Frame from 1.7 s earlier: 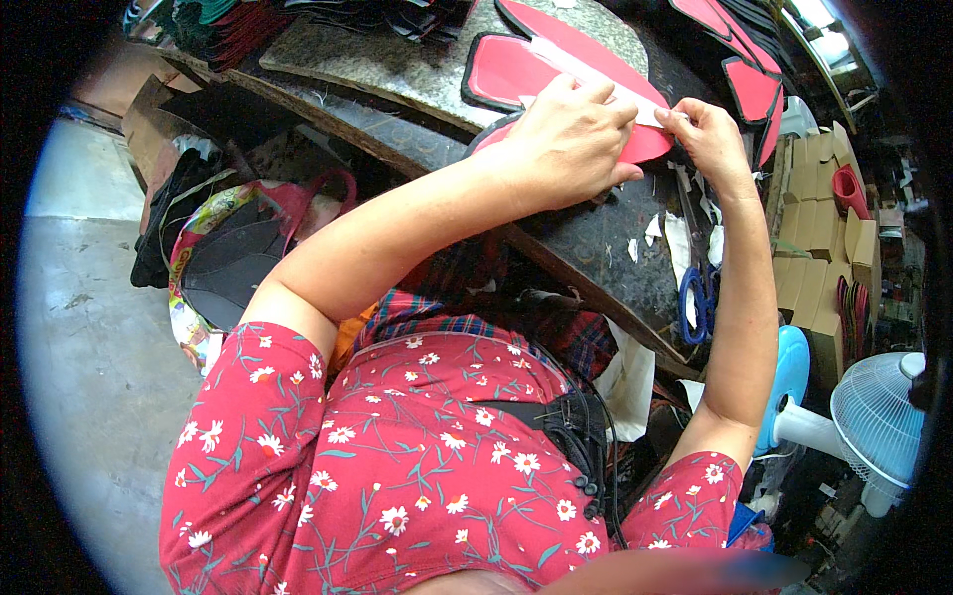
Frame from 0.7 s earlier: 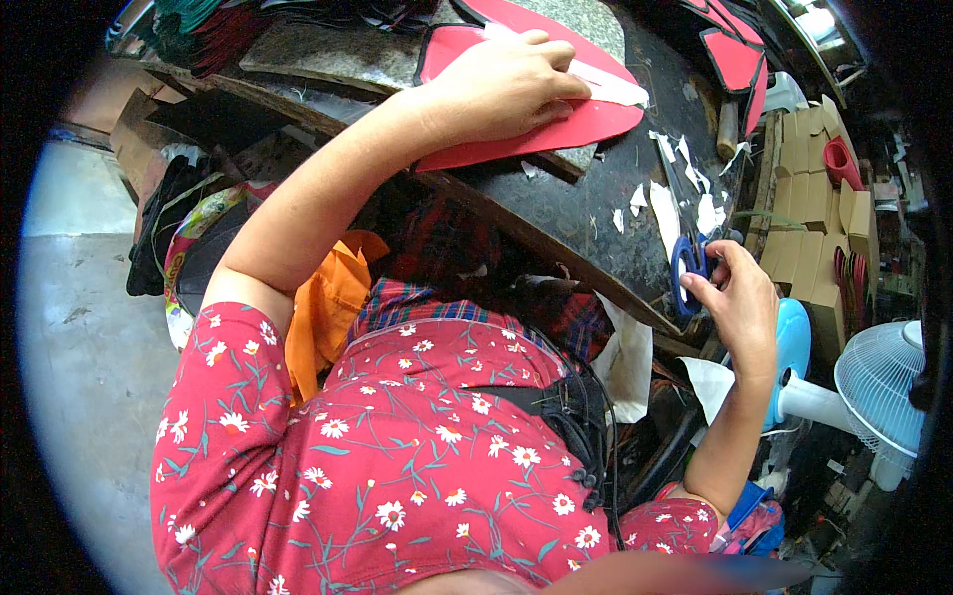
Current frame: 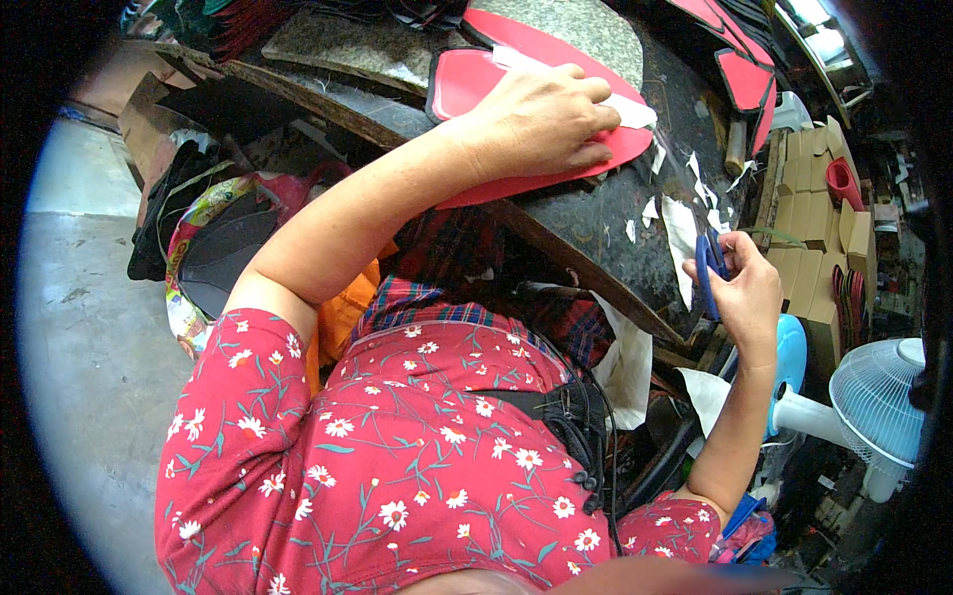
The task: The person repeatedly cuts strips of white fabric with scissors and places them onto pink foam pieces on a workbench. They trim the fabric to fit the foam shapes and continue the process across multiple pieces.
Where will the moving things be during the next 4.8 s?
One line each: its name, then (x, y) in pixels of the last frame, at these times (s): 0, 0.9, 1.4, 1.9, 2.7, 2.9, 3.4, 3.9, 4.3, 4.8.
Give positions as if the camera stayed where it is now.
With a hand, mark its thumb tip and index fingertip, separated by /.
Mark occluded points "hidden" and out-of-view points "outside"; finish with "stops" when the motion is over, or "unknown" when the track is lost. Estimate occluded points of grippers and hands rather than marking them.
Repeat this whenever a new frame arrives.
blue-handled scissors: (703, 238) (725, 180) (683, 122) (679, 122) (679, 122) (679, 122) (698, 156) (700, 168) (693, 156) (688, 155)
triangular white fabric piece: (679, 238) (679, 238) (679, 238) (679, 235) (663, 201) (645, 230) stops
left hand: (602, 155)/(608, 123) (601, 160)/(617, 119) (598, 147)/(629, 112) (607, 162)/(629, 118) (648, 207)/(659, 198) (652, 213)/(654, 208) (633, 219)/(656, 214) (647, 207)/(654, 194) outside outside
right hand: (688, 262)/(716, 254) (720, 191)/(739, 201) (696, 130)/(707, 126) (683, 293)/(696, 269) (714, 217)/(695, 218) (710, 150)/(713, 146) (703, 177)/(708, 178) (708, 193)/(725, 181) (673, 178)/(706, 145) (669, 179)/(700, 147)

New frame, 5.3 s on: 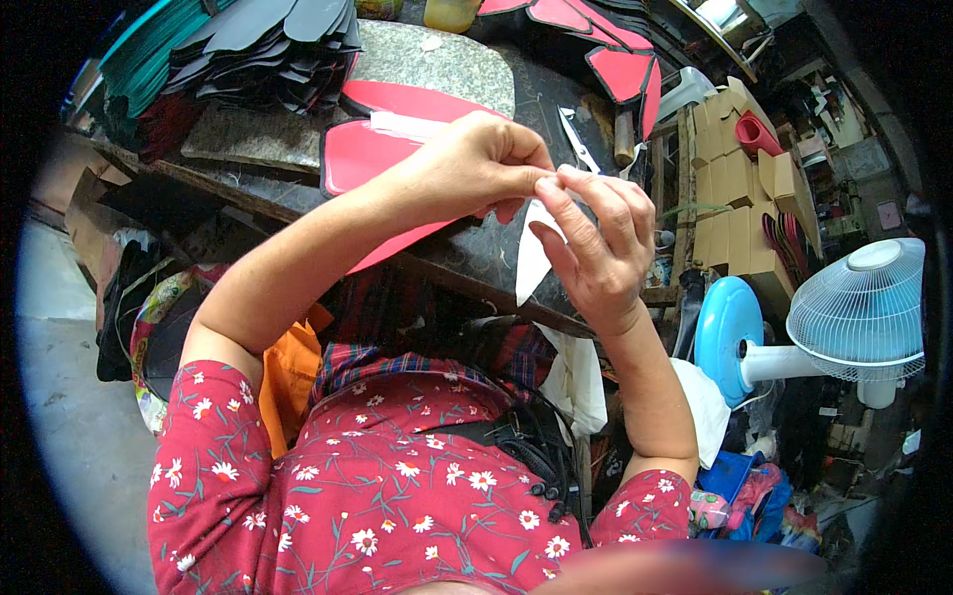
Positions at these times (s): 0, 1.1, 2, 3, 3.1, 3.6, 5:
pink foam petal-shaped piece with white strips: (410, 156) (410, 156) (410, 156) (425, 176) (425, 175) (453, 184) (462, 223)
blue-handled scissors: (584, 155) (584, 155) (584, 155) (592, 178) (594, 179) (657, 236) (632, 262)
short white fabric patch: hidden (582, 159) (521, 143) (533, 156) (534, 154) (577, 135) (584, 172)
left hand: (559, 176)/(544, 192) (476, 189)/(489, 161) (495, 172)/(519, 150) (524, 164)/(524, 130) (526, 159)/(525, 121) (547, 151)/(548, 126) (573, 182)/(578, 177)
right hand: (544, 221)/(549, 184) (599, 172)/(596, 159) (536, 143)/(541, 140) (610, 211)/(630, 200) (613, 212)/(632, 201) (653, 271)/(649, 257) (610, 300)/(633, 287)

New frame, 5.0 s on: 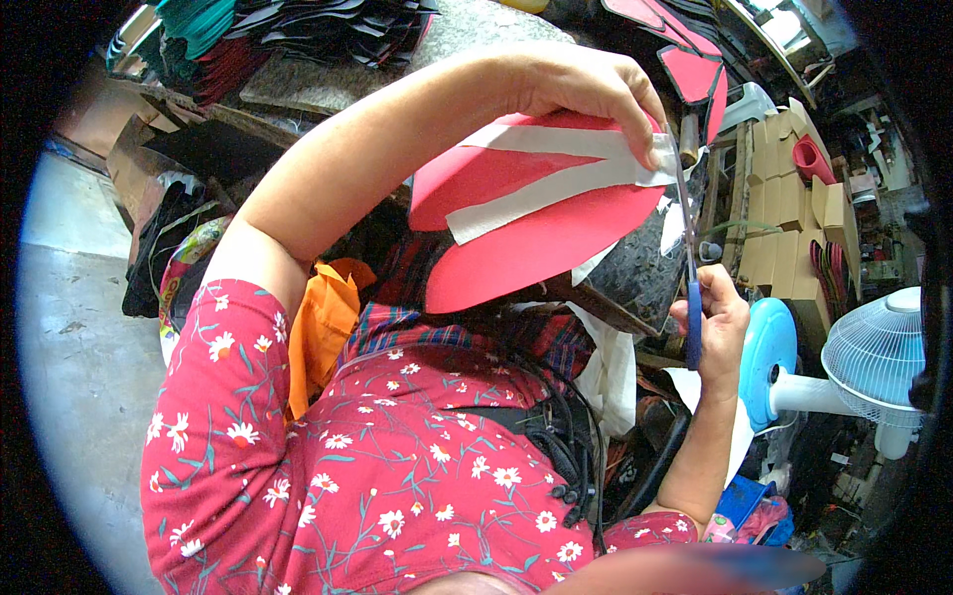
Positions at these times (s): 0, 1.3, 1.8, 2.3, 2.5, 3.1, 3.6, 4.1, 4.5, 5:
pink foam petal-shaped piece with white strips: (533, 193) (576, 126) (608, 84) hidden hidden hidden hidden hidden hidden hidden
blue-handled scissors: (691, 265) hidden hidden (581, 194) stops
short white fabric patch: (657, 164) (630, 25) hidden hidden hidden hidden hidden hidden hidden hidden
left hand: (647, 172)/(649, 168) (623, 7)/(624, 11) (582, 112)/(612, 78) unknown
right hand: (662, 301)/(686, 291) (646, 212)/(643, 170) (741, 195)/(660, 146) (662, 226)/(666, 189) (648, 226)/(653, 191) (635, 229)/(641, 195) (605, 231)/(633, 182) (611, 223)/(637, 179) (611, 219)/(636, 180) (608, 211)/(628, 162)

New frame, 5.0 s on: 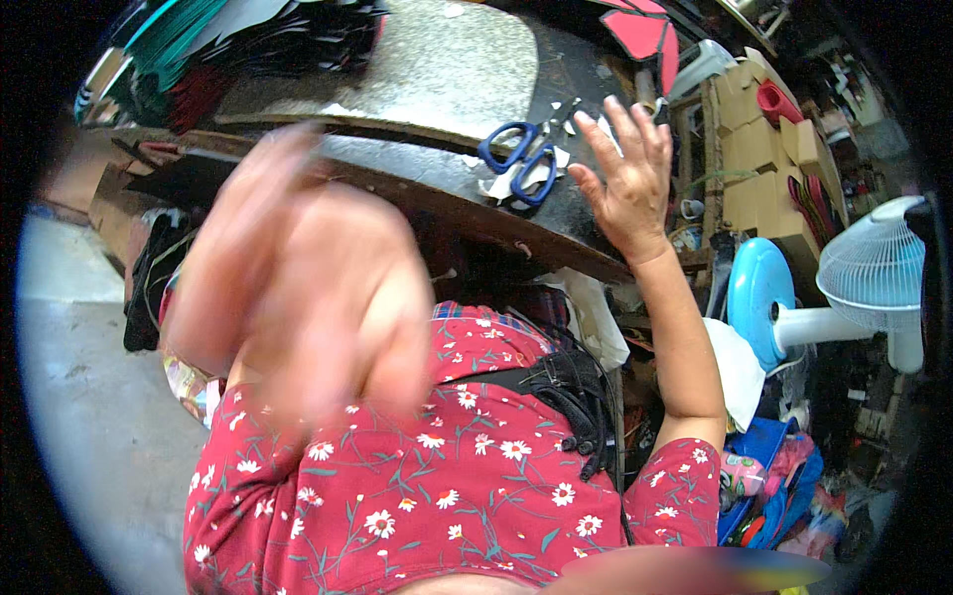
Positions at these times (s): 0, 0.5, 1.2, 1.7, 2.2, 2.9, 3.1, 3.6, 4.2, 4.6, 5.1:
blue-handled scissors: (536, 147) (536, 147) (536, 147) (536, 147) (536, 147) (536, 147) (543, 154) (599, 113) (579, 109) stops
triangular white fabric piece: (506, 184) (506, 184) (506, 184) (506, 184) (506, 184) (506, 184) (506, 184) (506, 184) (543, 178) (552, 188) (552, 182)
left hand: (409, 416)/(348, 365) (638, 50)/(618, 24) (654, 86)/(637, 74) (624, 56)/(613, 50) (598, 53)/(595, 56) (517, 123)/(513, 98) (508, 107)/(503, 98) (538, 236)/(536, 206) (517, 233)/(518, 216) (516, 226)/(514, 217) (516, 203)/(515, 190)
right hand: (570, 165)/(581, 116) (706, 88)/(634, 35) (685, 94)/(628, 50) (669, 96)/(630, 38) (669, 90)/(605, 35) (632, 78)/(613, 72) (529, 209)/(529, 149) (639, 159)/(623, 121) (580, 157)/(584, 152) (654, 154)/(657, 162) (576, 200)/(569, 178)

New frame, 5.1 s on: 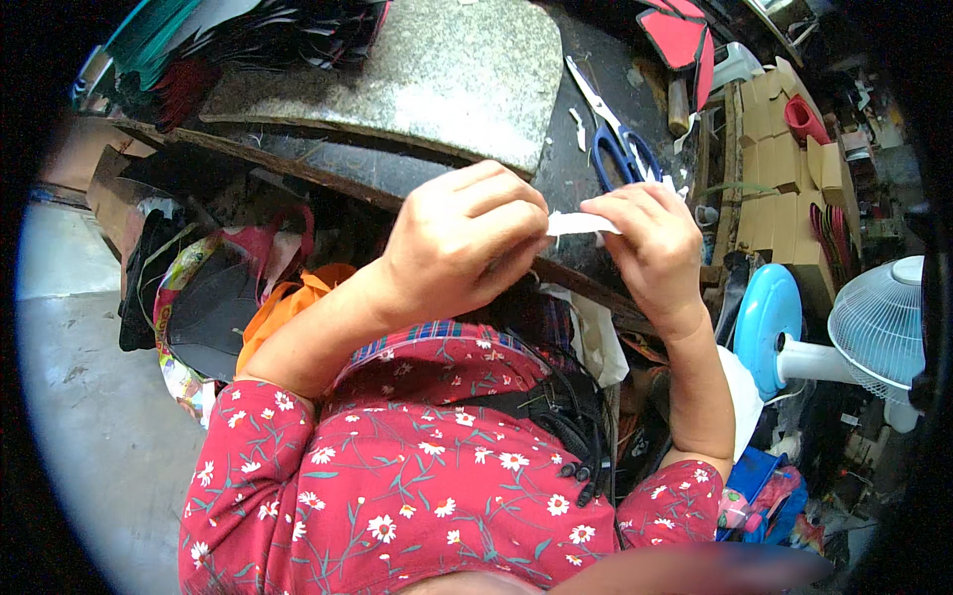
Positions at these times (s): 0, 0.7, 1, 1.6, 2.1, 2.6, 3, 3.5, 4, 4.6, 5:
triangular white fabric piece: (578, 225) (526, 9) hidden hidden hidden outside outside outside outside hidden hidden
small curled white fabric strip: (683, 138) (683, 138) (683, 138) (683, 138) (690, 139) (653, 55) outside outside hidden hidden hidden
left hand: (534, 236)/(535, 226) outside outside (556, 80)/(578, 52) (548, 70)/(552, 60) (557, 86)/(555, 73) (570, 98)/(565, 86) (578, 106)/(573, 97) (576, 107)/(573, 96) (565, 97)/(571, 78) (550, 81)/(544, 80)
right hand: (597, 229)/(592, 206) (603, 211)/(603, 188) (601, 206)/(606, 184) (644, 185)/(648, 167) (688, 134)/(691, 121) (645, 33)/(632, 33) outside outside outside (636, 30)/(638, 0) (651, 246)/(679, 189)

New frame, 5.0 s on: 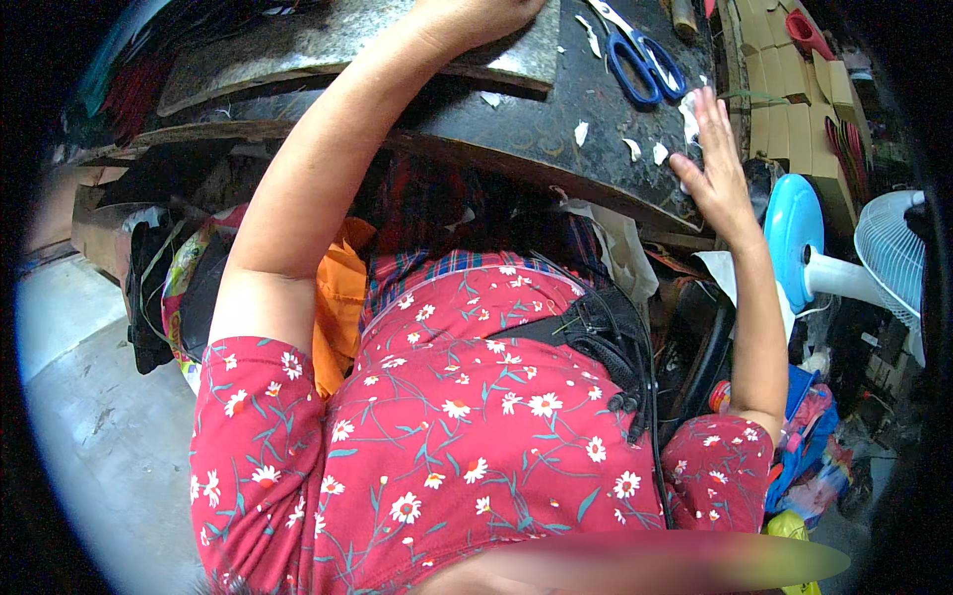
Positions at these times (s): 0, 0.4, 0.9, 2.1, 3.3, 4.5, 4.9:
blue-handled scissors: (633, 45) (633, 45) (618, 36) outside outside hidden hidden
crumpled white fabric scrap: (691, 115) (663, 120) (690, 82) hidden hidden hidden hidden
left hand: outside outside (616, 103)/(649, 77) outside (459, 172)/(459, 117) (451, 196)/(456, 179) (448, 205)/(468, 184)
right hand: (672, 157)/(695, 97) (664, 141)/(657, 125) (703, 89)/(691, 77) (562, 126)/(562, 45) (611, 170)/(630, 90) (689, 208)/(652, 164) (633, 230)/(650, 215)

